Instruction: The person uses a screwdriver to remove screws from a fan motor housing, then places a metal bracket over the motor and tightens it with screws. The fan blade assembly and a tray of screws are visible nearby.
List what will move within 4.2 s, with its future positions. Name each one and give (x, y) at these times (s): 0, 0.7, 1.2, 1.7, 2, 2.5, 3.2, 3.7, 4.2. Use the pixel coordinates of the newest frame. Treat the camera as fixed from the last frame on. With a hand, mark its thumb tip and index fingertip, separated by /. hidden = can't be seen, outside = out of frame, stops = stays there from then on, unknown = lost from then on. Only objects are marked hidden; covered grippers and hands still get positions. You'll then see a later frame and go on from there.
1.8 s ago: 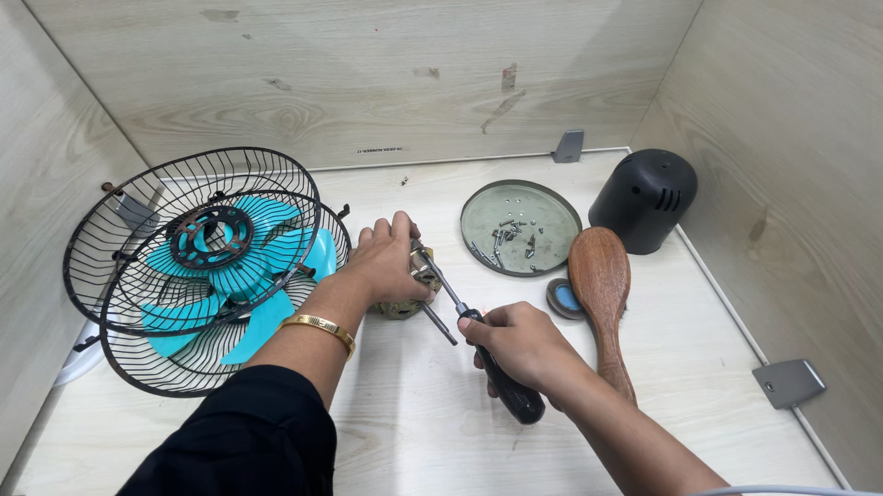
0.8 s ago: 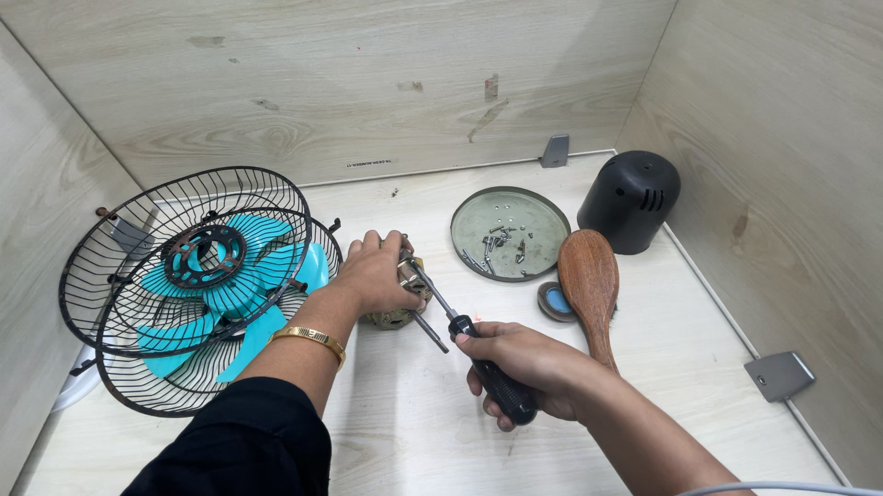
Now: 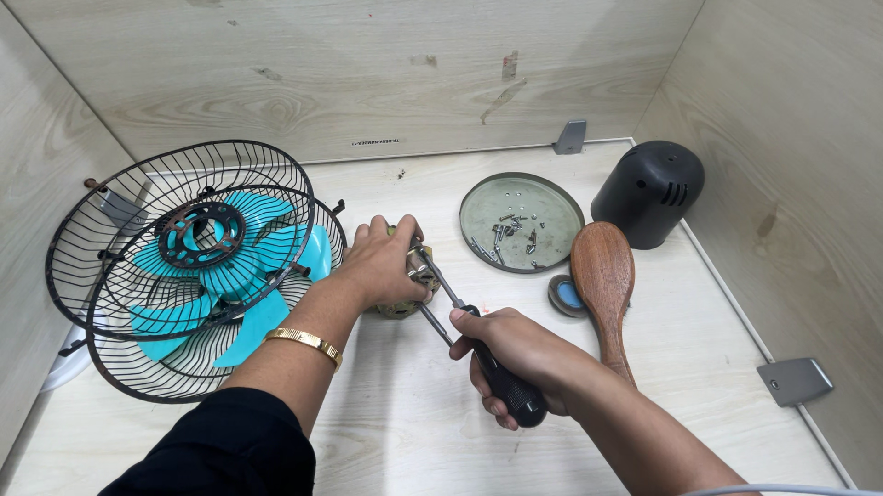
black-handled screwdriver: (484, 344) (497, 324) (488, 315) (490, 332) (486, 336) (500, 330) (481, 325) (482, 339) (485, 334)
left hand: (429, 304)/(419, 242) (423, 301)/(415, 237) (427, 303)/(396, 219) (428, 303)/(401, 225) (429, 303)/(402, 225) (426, 299)/(404, 228) stops
right hand: (460, 312)/(457, 358) (469, 326)/(488, 348) (473, 323)/(488, 355) (474, 318)/(481, 356) (474, 321)/(479, 354) (484, 324)/(500, 345) (467, 313)/(478, 356) (467, 310)/(468, 347) (474, 303)/(468, 342)

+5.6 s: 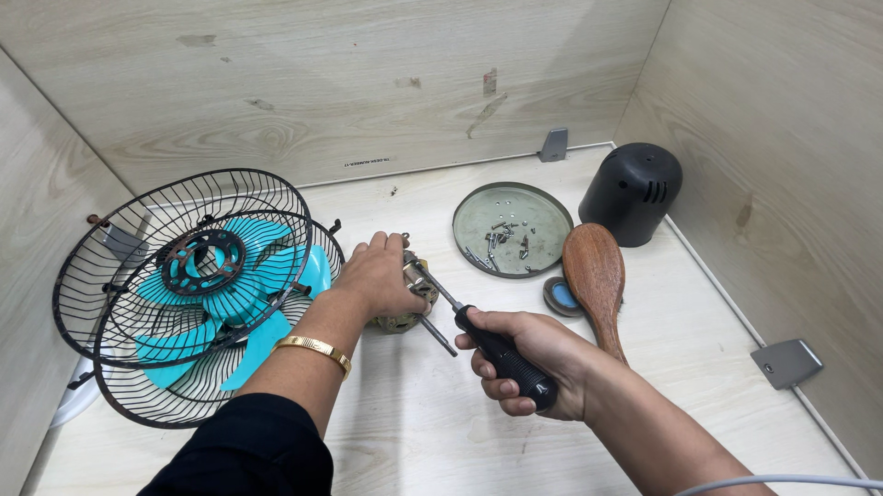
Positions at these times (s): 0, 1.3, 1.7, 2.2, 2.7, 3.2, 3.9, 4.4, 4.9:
black-handled screwdriver: (487, 339) (477, 333) (478, 344) (481, 348) (498, 342) (517, 346) (521, 340) stops
left hand: (425, 315)/(399, 247) (422, 314)/(398, 246) (424, 317)/(398, 254) (425, 319)/(398, 253) (424, 314)/(399, 248) (424, 314)/(398, 247) (423, 311)/(391, 252) (424, 317)/(389, 276) (436, 297)/(389, 261)
right hand: (477, 312)/(462, 345) (458, 327)/(471, 361) (457, 323)/(461, 349) (462, 323)/(467, 348) (479, 316)/(475, 346) (499, 353)/(519, 347) (508, 342)/(526, 337) stops

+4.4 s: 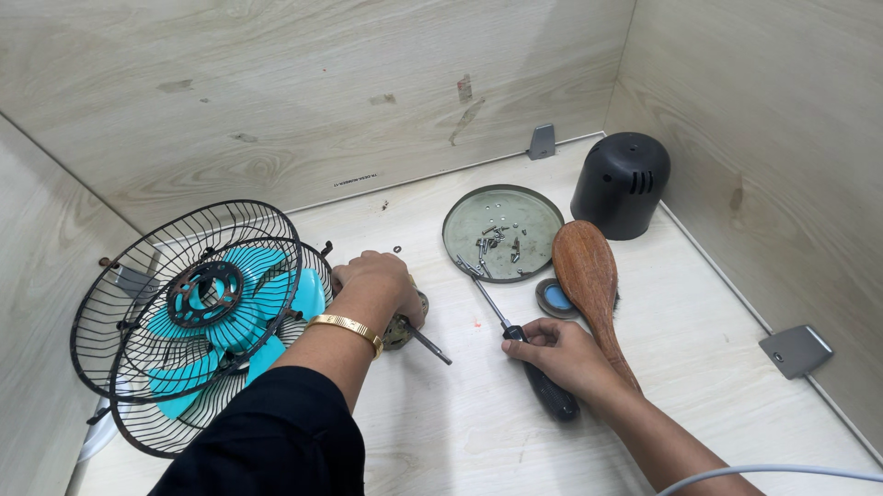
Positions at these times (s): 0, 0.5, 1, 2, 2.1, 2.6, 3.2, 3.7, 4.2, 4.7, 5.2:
black-handled screwdriver: (521, 344) (521, 344) (519, 346) (500, 356) stops
metal fan motor with shaft: (396, 310) (403, 301) (415, 292) (415, 306) stops
left hand: (418, 331)/(384, 292) (428, 311)/(382, 278) (440, 309)/(381, 263) (449, 291)/(417, 260) (456, 302)/(411, 257) (451, 306)/(409, 256) (445, 320)/(413, 259) (445, 342)/(417, 264) stops
right hand: (505, 349)/(523, 344) (504, 347)/(520, 347) (504, 346)/(520, 348) (496, 295)/(502, 289) (487, 283)/(490, 278) (463, 276)/(469, 273) (480, 270)/(487, 271) (481, 282)/(488, 278) (442, 297)/(444, 294) (443, 295)/(450, 295) (429, 295)/(444, 292)

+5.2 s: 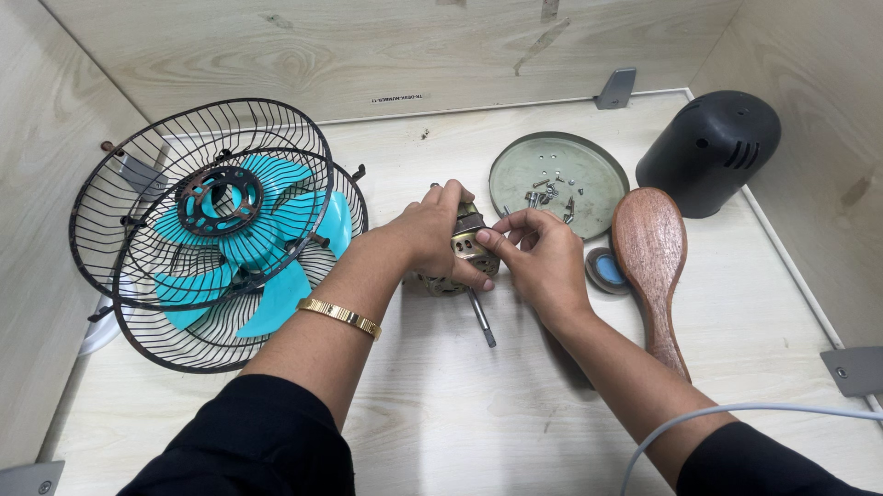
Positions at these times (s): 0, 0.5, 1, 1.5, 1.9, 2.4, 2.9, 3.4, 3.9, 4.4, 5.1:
left hand: (491, 297)/(465, 203) (482, 299)/(468, 203) (479, 298)/(470, 203) (481, 293)/(474, 213) (482, 297)/(473, 209) (445, 311)/(490, 189) (487, 303)/(445, 281) (479, 281)/(448, 277) (478, 262)/(441, 255) (477, 257)/(438, 245) (488, 263)/(453, 259)
right hand: (480, 240)/(496, 240) (494, 249)/(499, 243) (495, 246)/(500, 241) (492, 244)/(501, 217) (487, 245)/(479, 210) (478, 281)/(505, 221) (447, 281)/(517, 214) (501, 269)/(531, 243) (543, 234)/(547, 224) (539, 221)/(545, 221) (509, 244)/(513, 247)

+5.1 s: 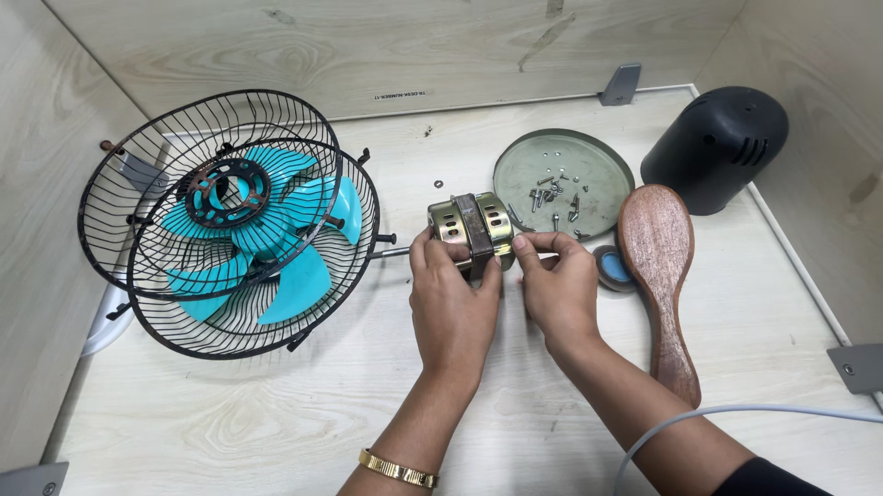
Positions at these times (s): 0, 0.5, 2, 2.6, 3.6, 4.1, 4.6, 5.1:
left hand: (497, 260)/(462, 256) (500, 256)/(459, 253) (499, 257)/(458, 256) (498, 258)/(458, 256) (488, 259)/(459, 250) (520, 256)/(470, 251) (506, 253)/(465, 245) (502, 256)/(470, 252)
right hand: (518, 240)/(521, 243) (505, 243)/(513, 247) (493, 239)/(510, 248) (502, 240)/(502, 250) (503, 243)/(513, 237) (524, 243)/(527, 237) (522, 242)/(535, 224) (511, 246)/(525, 225)

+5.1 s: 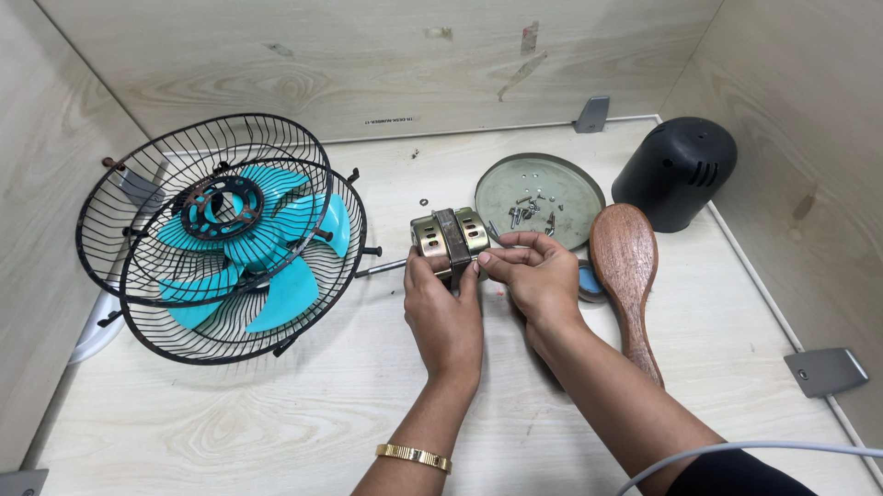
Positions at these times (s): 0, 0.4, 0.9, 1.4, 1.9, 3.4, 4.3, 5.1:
left hand: (475, 266)/(446, 262) (472, 267)/(427, 248) (470, 270)/(421, 251) (470, 268)/(429, 255) (470, 271)/(433, 256) (472, 266)/(444, 267) (469, 263)/(443, 268) (456, 263)/(447, 268)
right hand: (485, 258)/(498, 239) (479, 258)/(494, 239) (479, 260)/(489, 236) (477, 261)/(489, 236) (471, 253)/(486, 240) (479, 272)/(482, 255) stops

